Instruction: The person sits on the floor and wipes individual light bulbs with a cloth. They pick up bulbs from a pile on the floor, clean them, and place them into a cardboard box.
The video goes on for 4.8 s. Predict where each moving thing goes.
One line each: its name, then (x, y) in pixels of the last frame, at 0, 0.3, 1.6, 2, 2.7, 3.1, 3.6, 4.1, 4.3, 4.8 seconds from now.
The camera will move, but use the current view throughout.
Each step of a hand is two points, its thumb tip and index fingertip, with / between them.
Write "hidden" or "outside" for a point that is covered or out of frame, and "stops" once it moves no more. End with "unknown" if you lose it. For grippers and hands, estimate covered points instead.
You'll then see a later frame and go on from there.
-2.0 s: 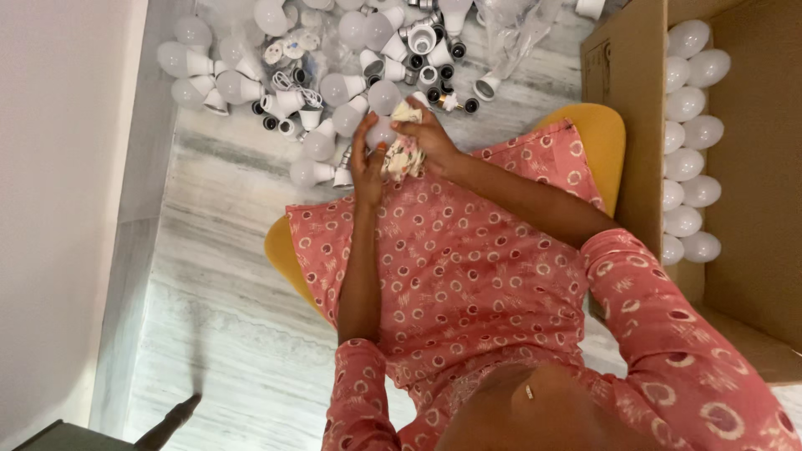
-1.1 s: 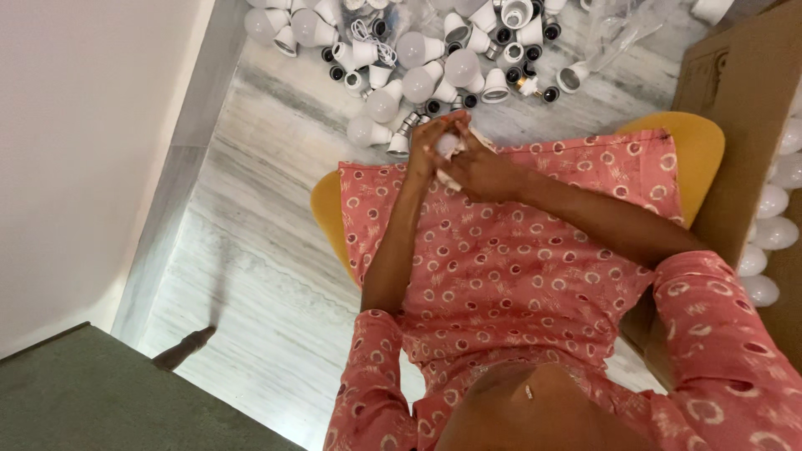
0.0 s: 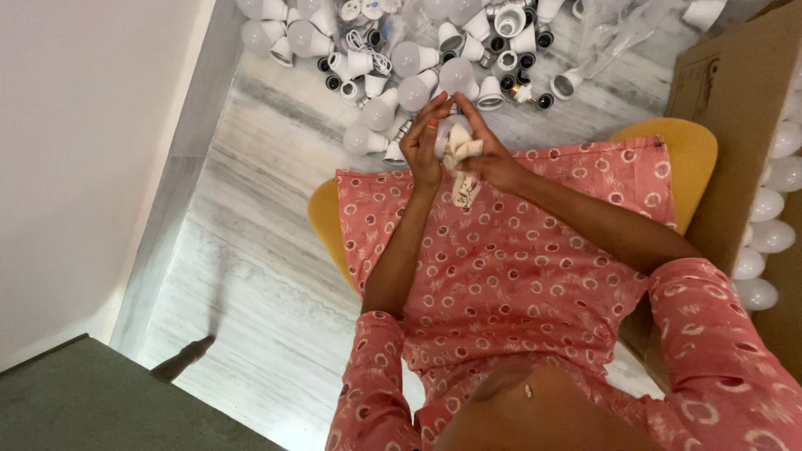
cream floral cloth: (462, 160) (445, 146) (460, 101) (458, 97) (443, 94) (451, 102) (443, 110) (446, 119) (443, 120) (452, 124)
frosted white bulb dome: (446, 135) (435, 134) (450, 162) (438, 154) (606, 104) (668, 133) (771, 180) outside outside (758, 338)
left hand: (435, 119)/(445, 105) (427, 117)/(441, 109) (425, 128)/(445, 90) (420, 124)/(439, 93) (393, 120)/(417, 99) (397, 121)/(420, 105) (396, 124)/(419, 103) (395, 132)/(418, 118) (397, 135)/(421, 115) (409, 140)/(431, 122)
right hand: (458, 167)/(459, 96) (453, 169)/(425, 127) (462, 123)/(454, 87) (451, 170)/(440, 121) (532, 112)/(520, 106) (595, 117)/(598, 107) (603, 111)/(606, 96) outside outside (738, 351)/(760, 332)

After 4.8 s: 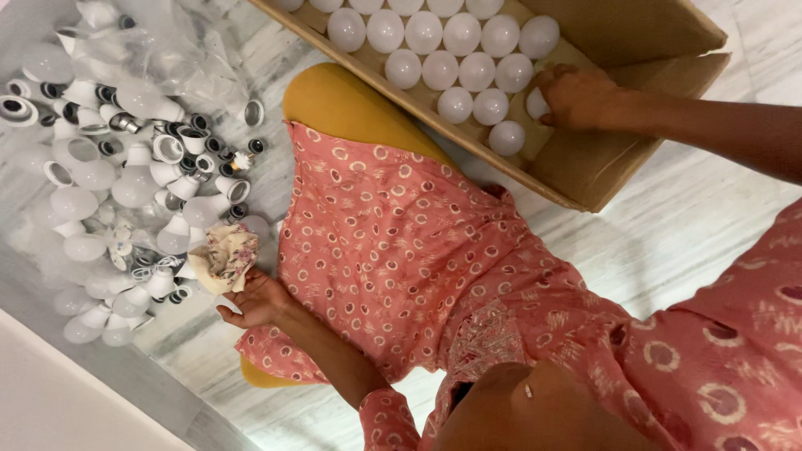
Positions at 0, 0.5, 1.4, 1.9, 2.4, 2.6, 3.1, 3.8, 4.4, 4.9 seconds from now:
cream floral cloth: (224, 257) (225, 262) (239, 297) (214, 276) (231, 238) (236, 238) (191, 245) (226, 265) (256, 265) (276, 261)
frosted white bulb dome: (540, 104) (530, 118) (463, 179) stops
frosted white bulb dome: hidden hidden hidden hidden hidden hidden (187, 281) (195, 273) (227, 269) (258, 257)
left hand: (216, 308)/(212, 277) (216, 312)/(211, 280) (220, 326)/(237, 307) (224, 318)/(222, 318) unknown
right hand: (545, 126)/(541, 93) (541, 128)/(543, 97) (271, 237)/(261, 246) (226, 265)/(214, 263) (231, 241)/(230, 234) (246, 241)/(236, 231) (224, 243)/(189, 241) (245, 266)/(217, 266) (263, 267)/(246, 268) (283, 255)/(272, 256)

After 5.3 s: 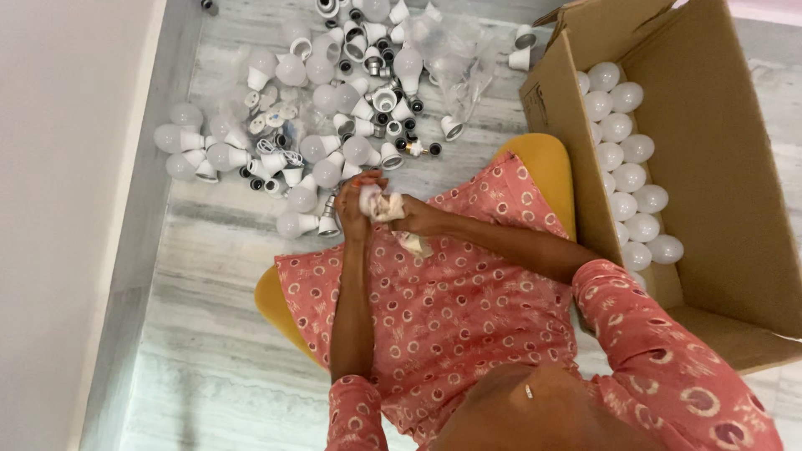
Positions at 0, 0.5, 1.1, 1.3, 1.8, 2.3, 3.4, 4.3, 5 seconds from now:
cream floral cloth: (393, 213) (380, 220) (381, 217) (378, 228) (395, 192) (392, 202) (376, 212) (397, 193) (384, 198)
frosted white bulb dome: (371, 200) (353, 213) (351, 208) (359, 210) (366, 182) (366, 184) (363, 187) stops
left hand: (373, 182)/(373, 178) (340, 191)/(351, 192) (335, 193)/(351, 190) (345, 189)/(361, 192) (356, 192)/(355, 168) (357, 186)/(364, 176) (356, 191)/(363, 172) (347, 197)/(355, 171) (359, 195)/(358, 174)
right hand: (388, 228)/(376, 214) (377, 236)/(367, 224) (376, 231)/(367, 220) (394, 233)/(375, 226) (388, 213)/(375, 195) (389, 208)/(377, 189) (385, 219)/(370, 207) (386, 213)/(377, 197) (382, 219)/(368, 199)

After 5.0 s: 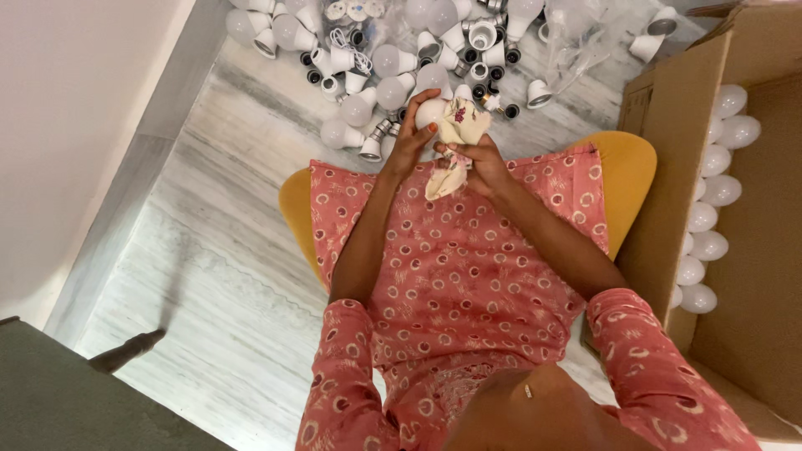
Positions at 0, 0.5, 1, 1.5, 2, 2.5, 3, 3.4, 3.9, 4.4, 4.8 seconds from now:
cream floral cloth: (457, 138) (463, 135) (437, 157) (471, 136) (457, 151) (435, 159) (436, 168) (463, 169) (474, 138) (497, 90) (434, 130)
frosted white bulb dome: (432, 118) (436, 116) (430, 134) (441, 113) (432, 123) (429, 130) (423, 147) (429, 147) (440, 141) (420, 126) hidden
left hand: (434, 124)/(437, 100) (426, 116)/(441, 106) (429, 116)/(431, 126) (427, 113)/(440, 104) (430, 122)/(438, 101) (432, 136)/(435, 117) (433, 141)/(433, 122) (426, 152)/(443, 116) (446, 165)/(451, 119) (416, 123)/(410, 109) (411, 121)/(432, 108)
right hand: (446, 159)/(439, 132) (452, 150)/(444, 123) (452, 168)/(434, 152) (450, 149)/(451, 125) (445, 168)/(434, 141) (441, 173)/(429, 156) (451, 174)/(429, 161) (449, 186)/(435, 159) (463, 145)/(461, 133) (500, 98)/(491, 86) (434, 162)/(430, 127)

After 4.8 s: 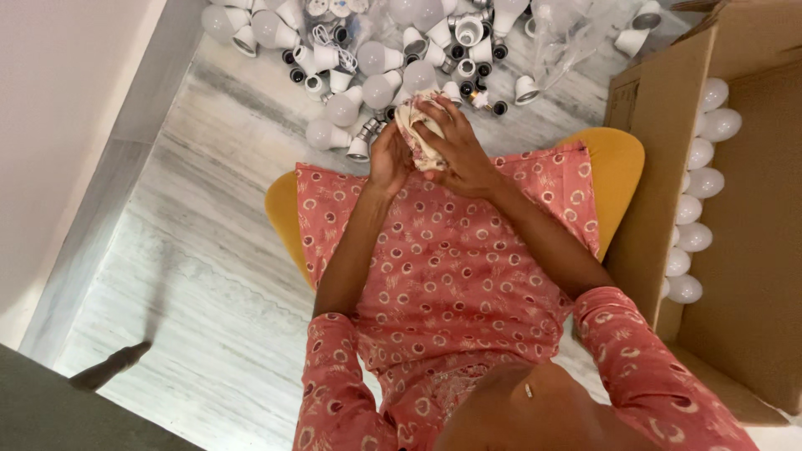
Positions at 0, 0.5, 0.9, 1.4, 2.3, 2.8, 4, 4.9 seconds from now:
cream floral cloth: (422, 130) (452, 145) (433, 139) (420, 116) (438, 122) (432, 120) (448, 135) (456, 113)
left hand: (399, 121)/(419, 108) (415, 141)/(447, 130) (427, 135)/(435, 126) (407, 130)/(416, 122) (418, 128)/(436, 131) (408, 124)/(429, 122) (451, 154)/(445, 127) (407, 122)/(417, 119)
right hand: (424, 163)/(418, 127) (457, 107)/(445, 109) (446, 136)/(449, 125) (456, 116)/(463, 108) (452, 135)/(444, 132) (438, 136)/(442, 119) (464, 120)/(465, 111) (474, 116)/(476, 98)

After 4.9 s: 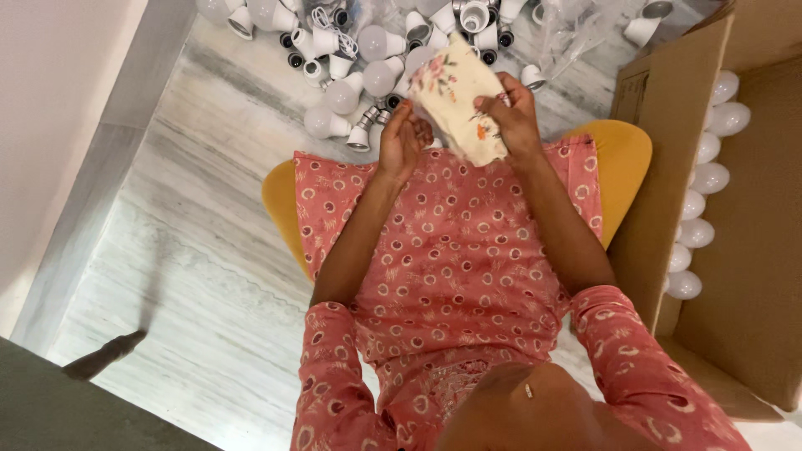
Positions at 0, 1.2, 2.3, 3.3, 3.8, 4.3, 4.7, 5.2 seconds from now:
cream floral cloth: (459, 98) (455, 128) (449, 130) (444, 139) (446, 124) (447, 109) (465, 142) (477, 161)
frosted white bulb dome: hidden hidden hidden hidden hidden hidden (454, 122) (463, 145)
left hand: (406, 105)/(417, 103) (444, 129)/(448, 125) (457, 144)/(453, 126) (438, 137)/(446, 132) (441, 138)/(454, 118) (416, 126)/(444, 127) (409, 127)/(448, 118) (454, 178)/(460, 128)
right hand: (477, 102)/(479, 82) (469, 99)/(463, 78) (451, 119)/(454, 113) (453, 112)/(440, 100) (448, 126)/(445, 104) (439, 143)/(431, 128) (457, 99)/(438, 95) (455, 114)/(442, 124)

